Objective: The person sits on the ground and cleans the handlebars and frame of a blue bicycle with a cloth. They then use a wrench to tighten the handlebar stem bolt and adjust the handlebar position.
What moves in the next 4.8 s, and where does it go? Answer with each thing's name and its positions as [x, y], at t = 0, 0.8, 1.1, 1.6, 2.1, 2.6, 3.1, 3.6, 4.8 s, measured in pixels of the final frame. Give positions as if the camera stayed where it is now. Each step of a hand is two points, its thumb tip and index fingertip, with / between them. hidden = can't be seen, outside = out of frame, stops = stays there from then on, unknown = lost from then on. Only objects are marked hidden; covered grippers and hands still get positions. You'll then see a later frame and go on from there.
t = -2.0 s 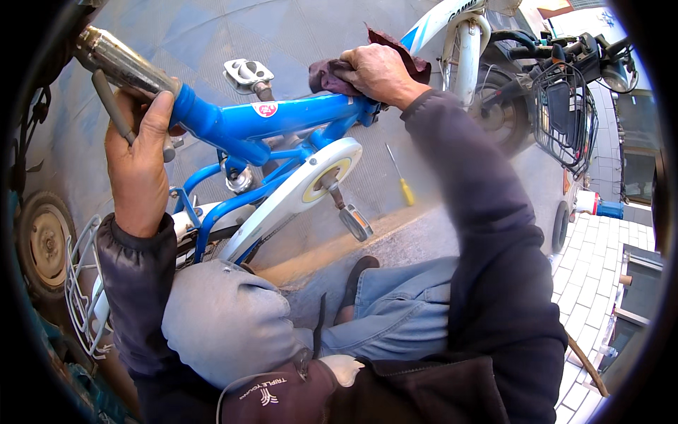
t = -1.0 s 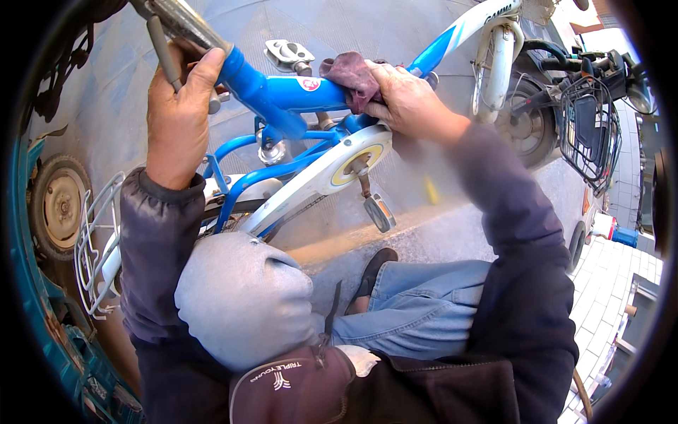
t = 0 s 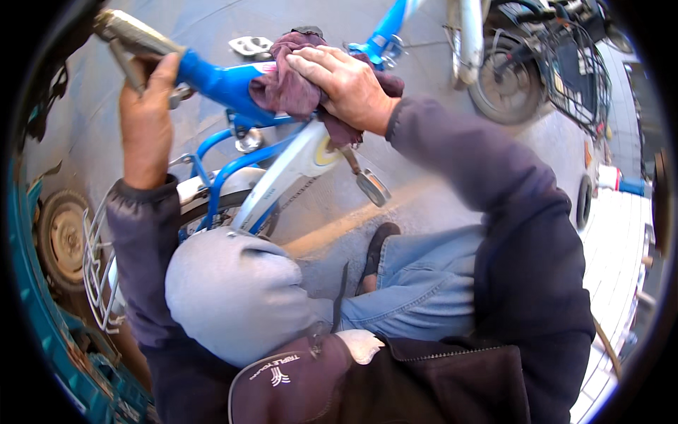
maroon cleaning cloth: [305, 85] [327, 136] [274, 187] [219, 174] [293, 142] [347, 130] [304, 139] [264, 187] [242, 215]
left hand: [170, 57]/[177, 48] [115, 124]/[115, 102] [253, 196]/[233, 121] [209, 154]/[217, 133] [165, 174]/[162, 152] [145, 199]/[134, 177] [153, 199]/[140, 176] stops
right hand: [313, 89]/[290, 60] [303, 127]/[310, 108] [229, 158]/[233, 154] [241, 215]/[207, 139] [294, 155]/[283, 149] [346, 109]/[327, 86] [318, 136]/[310, 135] [278, 199]/[266, 196] [258, 223]/[251, 215]

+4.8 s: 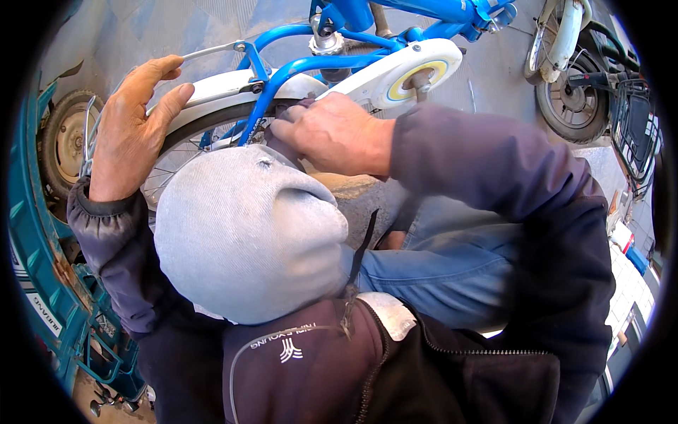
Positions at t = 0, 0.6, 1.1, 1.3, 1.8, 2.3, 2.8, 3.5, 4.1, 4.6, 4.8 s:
maroon cleaning cloth: [286, 129] [292, 106] [296, 110] [288, 109] [343, 134] [312, 88] [186, 41] [178, 35] [475, 130] [536, 182] [517, 197]
left hand: [184, 90]/[176, 63] [182, 90]/[173, 63] [182, 89]/[176, 62] [182, 86]/[175, 61] [179, 86]/[172, 60] [98, 97]/[99, 71] [172, 53]/outside [154, 12]/outside [453, 126]/[471, 91] [446, 106]/[434, 76] [419, 99]/[405, 73]
right hand: [303, 143]/[298, 132] [305, 115]/[297, 88] [309, 121]/[304, 105] [302, 112]/[296, 91] [345, 140]/[335, 130] [353, 100]/[345, 78] [281, 68]/[285, 58] [535, 111]/[524, 104] [463, 148]/[418, 119] [516, 190]/[514, 178] [513, 212]/[517, 196]

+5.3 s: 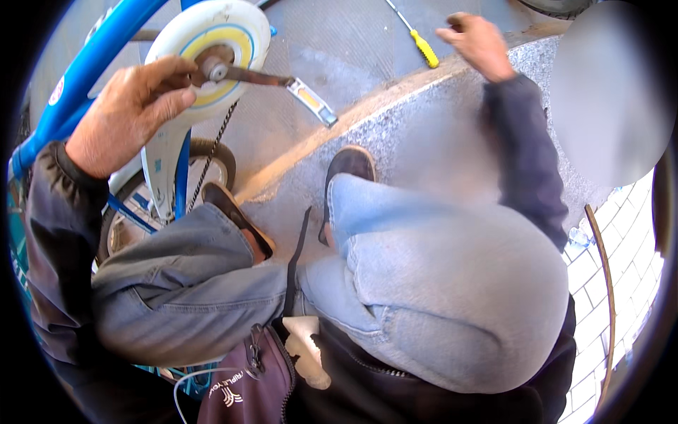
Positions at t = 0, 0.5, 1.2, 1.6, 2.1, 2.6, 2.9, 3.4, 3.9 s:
maroon cleaning cloth: [514, 149] [523, 177] stops
yellow-handled screwdriver: [414, 34] [413, 35] [413, 35] [405, 28] [428, 10] outside outside [373, 24] [318, 9]
left hand: [194, 99]/[194, 72] [184, 143]/[185, 105] [164, 229]/[181, 198] [184, 232]/[195, 228] [165, 284]/[170, 269] [271, 276]/[275, 279] [262, 246]/[264, 243] [216, 244]/[214, 238] [148, 269]/[148, 263]
right hand: [437, 29]/[450, 19] [421, 46]/[423, 47] [416, 49]/[425, 45] [409, 43]/[419, 38] [427, 9]/[432, 19] outside outside [391, 19]/[398, 16] [349, 3]/outside

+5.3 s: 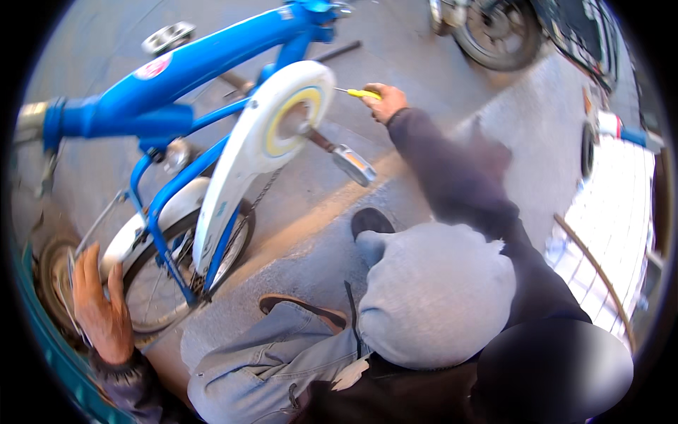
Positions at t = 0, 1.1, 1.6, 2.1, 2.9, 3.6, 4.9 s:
yellow-handled screwdriver: [355, 92] [490, 269] [492, 254] [492, 254] hidden hidden hidden
flat silver multi-hole wrench: hidden [436, 229] [439, 226] [441, 224] [442, 185] outside [35, 156]
left hand: [105, 268]/[92, 248] [108, 240]/[100, 232] [111, 256]/[105, 250] [129, 258]/[119, 256] [127, 264]/[112, 252] [114, 279]/[96, 258] unknown
right hand: [361, 97]/[363, 90] [458, 269]/[462, 266] [427, 228]/[438, 221] [429, 229]/[436, 226] [455, 238]/[457, 230] [400, 30]/[366, 39] [34, 168]/[56, 160]

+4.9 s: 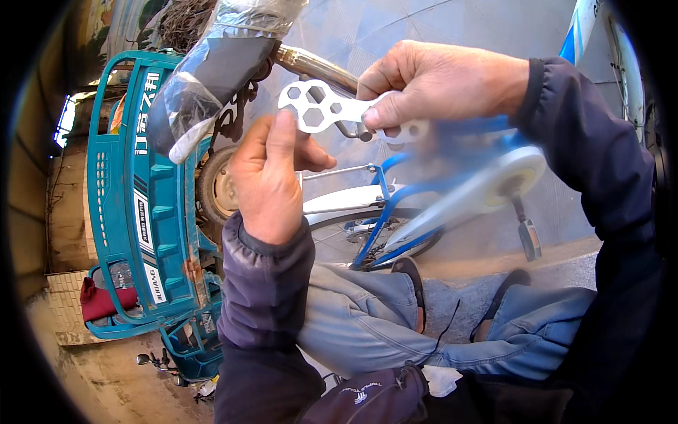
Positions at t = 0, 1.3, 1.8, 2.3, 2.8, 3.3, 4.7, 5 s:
flat silver multi-hole wrench: [352, 110] [324, 64] [311, 36] [307, 81] [344, 105] [347, 63] [347, 54] [336, 55]
left hand: [284, 111]/[308, 126] [220, 85]/[163, 66] [191, 91]/[162, 70] [183, 91]/[163, 72] [161, 110]/[146, 89] [390, 130]/[391, 144] [243, 95]/[172, 59] [235, 91]/[173, 69]
right hand: [365, 121]/[364, 123] [333, 65]/[355, 86] [316, 32]/[320, 35] [315, 90]/[328, 92] [348, 115]/[358, 115] [351, 69]/[343, 89] [364, 49]/[374, 68] [348, 50]/[360, 69]

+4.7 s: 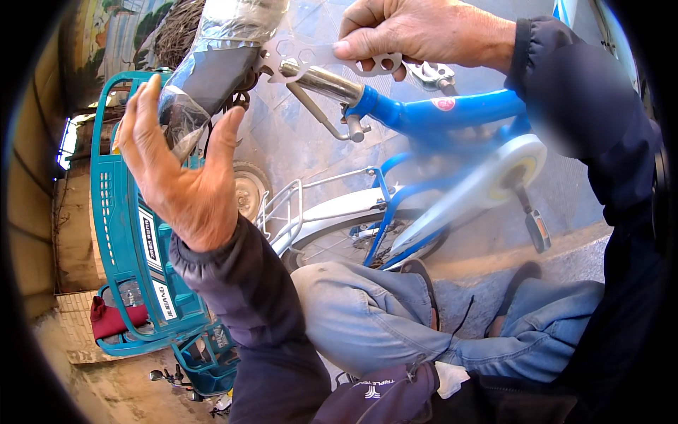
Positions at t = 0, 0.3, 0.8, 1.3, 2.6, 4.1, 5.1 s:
flat silver multi-hole wrench: [329, 57] [322, 60] [330, 55] [317, 61] [299, 91] [306, 80] [307, 70]
left hand: [230, 107]/[157, 78] [223, 104]/[160, 88] [196, 106]/[141, 99] [190, 116]/[139, 108] [231, 104]/[160, 86] [227, 95]/[190, 58] [217, 112]/[183, 62]
right hand: [344, 49]/[358, 68] [328, 52]/[343, 70] [342, 49]/[347, 62] [326, 51]/[336, 74] [302, 100]/[325, 98] [321, 115]/[333, 86] [314, 85]/[334, 69]

